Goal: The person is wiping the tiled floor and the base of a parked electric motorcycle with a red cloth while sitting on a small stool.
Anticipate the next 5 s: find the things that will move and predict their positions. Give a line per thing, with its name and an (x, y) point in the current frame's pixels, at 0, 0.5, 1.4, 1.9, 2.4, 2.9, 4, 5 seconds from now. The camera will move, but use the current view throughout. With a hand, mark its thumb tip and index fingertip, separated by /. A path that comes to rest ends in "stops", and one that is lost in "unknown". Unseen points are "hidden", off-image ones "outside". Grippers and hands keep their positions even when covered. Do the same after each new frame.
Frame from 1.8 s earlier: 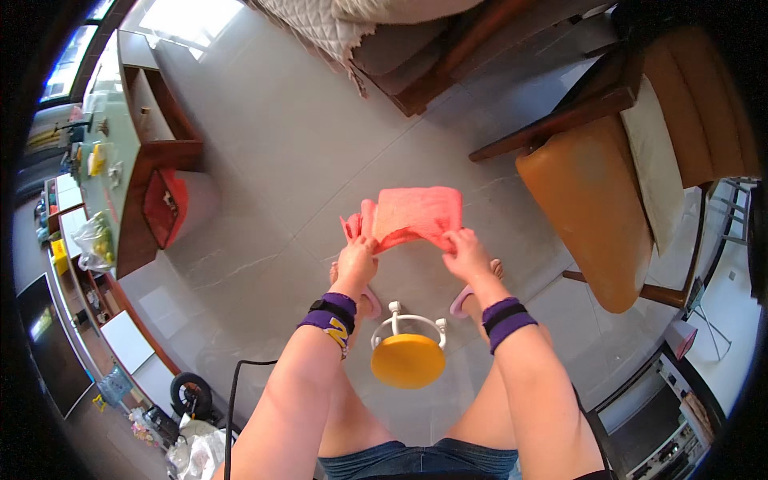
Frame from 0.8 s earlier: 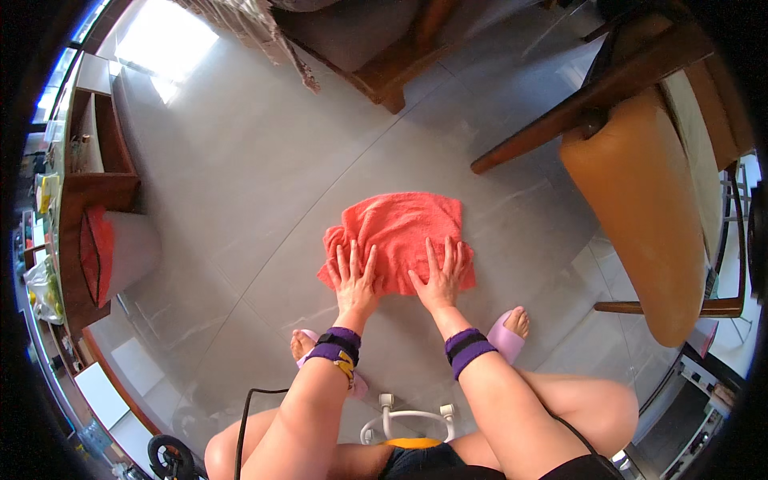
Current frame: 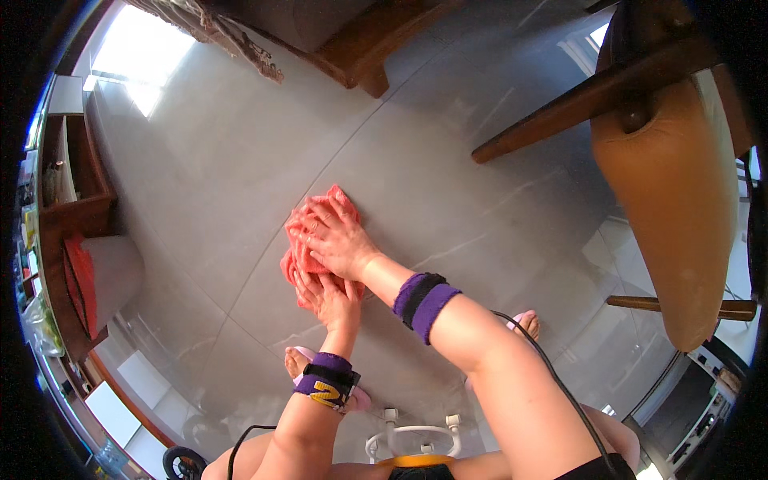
red cloth: (322, 244) (360, 181) (359, 227) (391, 331) (419, 384) (420, 395) (372, 325) (390, 382)
left hand: (347, 277)/(309, 262) (379, 219)/(366, 190) (345, 241)/(331, 205) (411, 354)/(391, 333) (420, 399)/(414, 384) (401, 406)/(404, 388) (367, 342)/(360, 317) (397, 397)/(389, 380)
right hand: (313, 256)/(296, 236) (377, 182)/(376, 148) (371, 230)/(375, 199) (414, 350)/(410, 332) (436, 393)/(428, 381) (437, 395)/(442, 381) (368, 333)/(373, 313) (401, 393)/(396, 379)

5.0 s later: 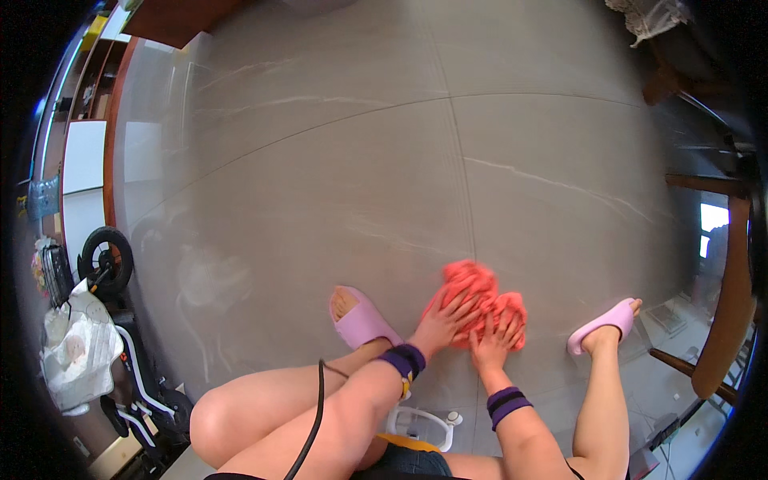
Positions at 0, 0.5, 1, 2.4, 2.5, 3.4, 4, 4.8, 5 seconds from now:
red cloth: (480, 302) (375, 165) (463, 318) (458, 344) (455, 342) (597, 334) (446, 356) (477, 333) (444, 350)
left hand: (473, 324)/(488, 298) (377, 196)/(345, 169) (461, 356)/(460, 323) (429, 365)/(436, 345) (428, 363)/(432, 341) (561, 342)/(577, 340) (407, 366)/(428, 349) (446, 337)/(460, 313) (412, 367)/(418, 343)
right hand: (475, 323)/(494, 301) (386, 189)/(380, 162) (466, 350)/(481, 327) (440, 357)/(452, 340) (437, 350)/(447, 332) (592, 338)/(609, 335) (433, 370)/(454, 361) (465, 339)/(492, 328) (425, 363)/(446, 350)

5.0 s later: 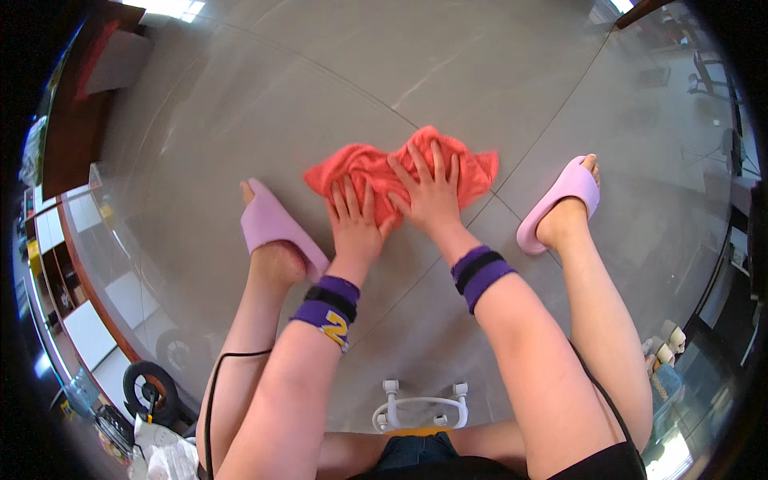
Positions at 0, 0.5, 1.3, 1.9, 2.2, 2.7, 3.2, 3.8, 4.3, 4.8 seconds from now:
red cloth: (402, 175) (418, 307) (400, 319) (386, 302) (413, 297) (370, 230) (310, 304) (281, 245) (262, 315) (383, 335)
left hand: (397, 228)/(370, 191) (406, 336)/(401, 310) (411, 351)/(409, 340) (412, 323)/(403, 304) (423, 318)/(400, 292) (360, 247)/(345, 206) (323, 314)/(297, 304) (275, 257)/(249, 230) (269, 312)/(246, 309) (396, 362)/(380, 339)
right hand: (393, 204)/(394, 167) (413, 331)/(411, 307) (418, 320)/(419, 306) (447, 307)/(440, 288) (442, 316)/(433, 292) (376, 251)/(373, 224) (339, 328)/(325, 307) (296, 262)/(280, 234) (296, 335)/(275, 318) (402, 364)/(396, 344)

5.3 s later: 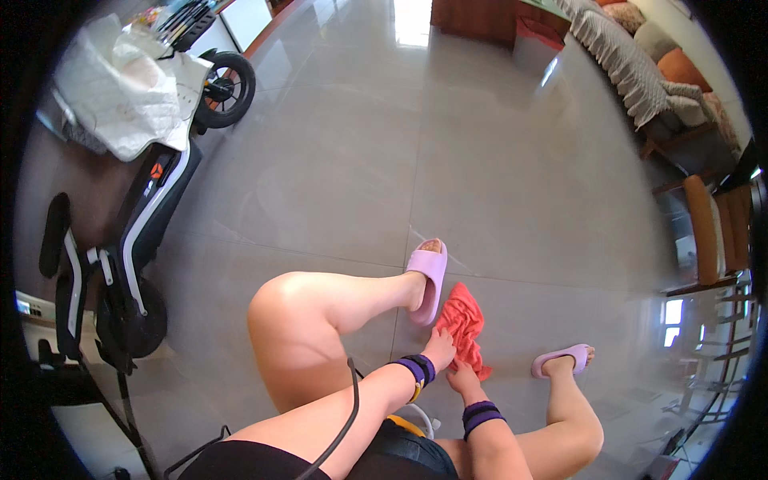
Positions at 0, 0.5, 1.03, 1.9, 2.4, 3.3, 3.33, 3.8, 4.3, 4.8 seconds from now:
red cloth: (463, 329) (456, 320) (457, 322) (439, 231) (355, 254) (370, 254) (374, 264) (379, 310) (363, 291) (379, 302)
left hand: (447, 354)/(447, 349) (441, 349)/(438, 345) (445, 327)/(448, 307) (429, 209)/(429, 181) (342, 252)/(352, 218) (364, 255)/(355, 219) (368, 266)/(360, 229) (378, 296)/(384, 277) (350, 316)/(352, 307) (357, 324)/(369, 305)
right hand: (445, 375)/(454, 359) (439, 353)/(441, 350) (449, 356)/(461, 337) (426, 243)/(441, 228) (355, 287)/(360, 266) (362, 286)/(377, 267) (364, 297)/(380, 277) (368, 331)/(379, 319) (349, 327)/(358, 322) (359, 327)/(371, 314)

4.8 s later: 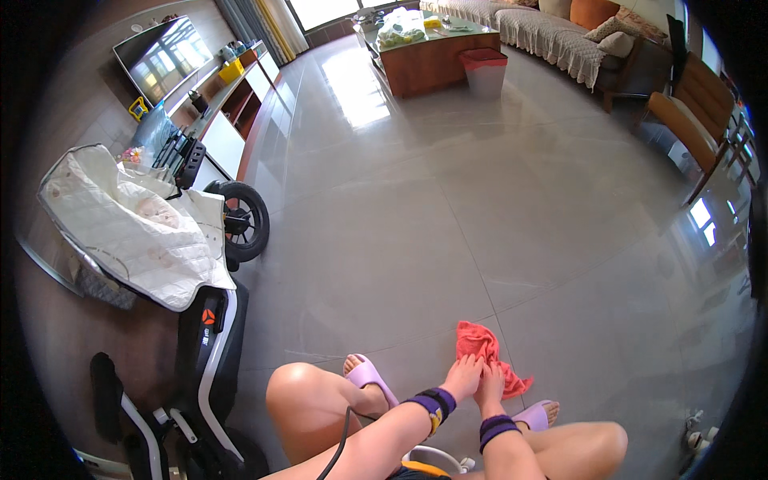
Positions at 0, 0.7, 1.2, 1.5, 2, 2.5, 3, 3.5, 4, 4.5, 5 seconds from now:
red cloth: (486, 354) (485, 337) (405, 315) (437, 347) (388, 277) (404, 341) (377, 254) (346, 340) (384, 324) (375, 325) (381, 321)
left hand: (479, 381)/(480, 360) (485, 323)/(480, 293) (393, 326)/(385, 296) (427, 352)/(441, 318) (368, 276)/(352, 252) (407, 339)/(405, 305) (361, 250)/(346, 229) (346, 355)/(323, 330) (365, 308)/(365, 280) (302, 299)/(304, 279) (378, 332)/(368, 310)
right hand: (477, 384)/(482, 368) (468, 357)/(480, 341) (403, 341)/(406, 323) (437, 378)/(447, 354) (377, 307)/(382, 286) (425, 377)/(429, 359) (374, 282)/(374, 262) (385, 361)/(370, 348) (408, 363)/(410, 351) (396, 355)/(398, 343) (398, 358)/(399, 335)

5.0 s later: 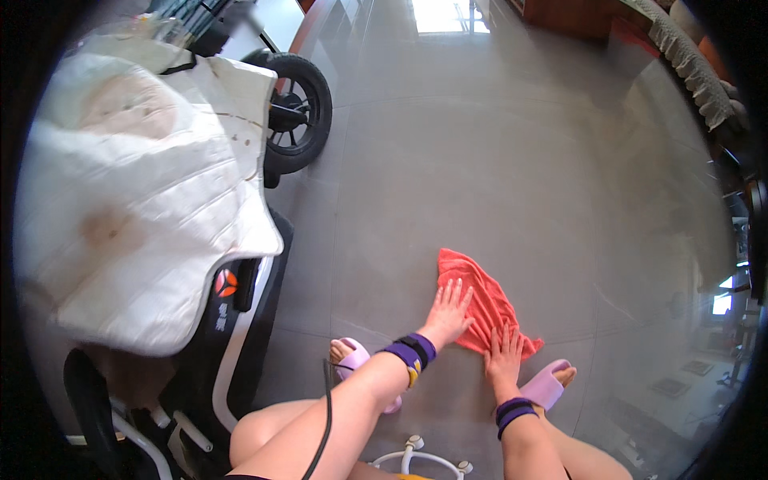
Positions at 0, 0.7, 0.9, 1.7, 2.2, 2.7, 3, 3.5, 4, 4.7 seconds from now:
red cloth: (480, 307) (432, 163) (401, 162) (383, 292) (361, 246) (344, 275) (385, 298) (354, 273) (305, 292) (368, 326)
left hand: (474, 323)/(469, 289) (421, 154)/(408, 127) (383, 156)/(360, 138) (393, 298)/(363, 283) (343, 243)/(318, 225) (355, 281)/(328, 277) (397, 321)/(372, 298) (343, 267)/(327, 242) (306, 291)/(283, 297) (363, 330)/(343, 323)
right hand: (484, 356)/(496, 331) (420, 191)/(434, 162) unknown

